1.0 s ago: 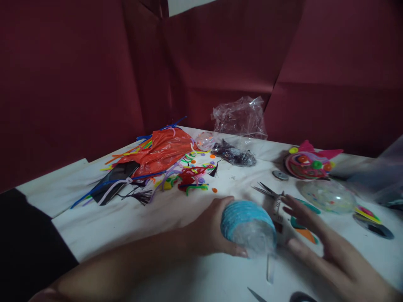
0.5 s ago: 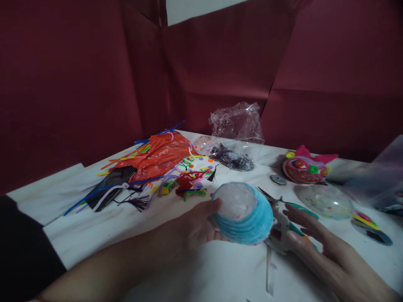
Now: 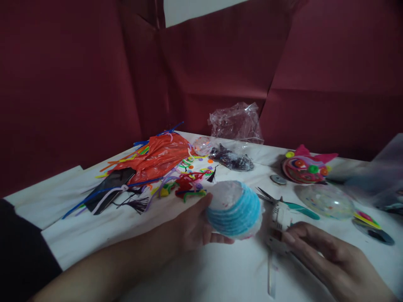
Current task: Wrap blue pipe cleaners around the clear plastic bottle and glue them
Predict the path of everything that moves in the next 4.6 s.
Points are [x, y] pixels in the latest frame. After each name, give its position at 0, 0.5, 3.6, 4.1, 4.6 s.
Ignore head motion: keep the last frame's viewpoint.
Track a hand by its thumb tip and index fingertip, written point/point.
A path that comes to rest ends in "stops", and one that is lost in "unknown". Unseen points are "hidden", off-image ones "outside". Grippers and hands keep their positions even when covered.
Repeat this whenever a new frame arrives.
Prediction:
clear plastic bottle wrapped in blue pipe cleaners: [234, 210] [244, 222] [235, 223] stops
light blue pipe cleaner: hidden hidden hidden [153, 76] [331, 235]
left hand: [211, 193]/[236, 207] [230, 223]/[239, 209] [156, 141]/[152, 139] [122, 96]/[127, 100] [250, 213]/[255, 222]
right hand: [288, 232]/[287, 237] [281, 224]/[285, 257] unknown

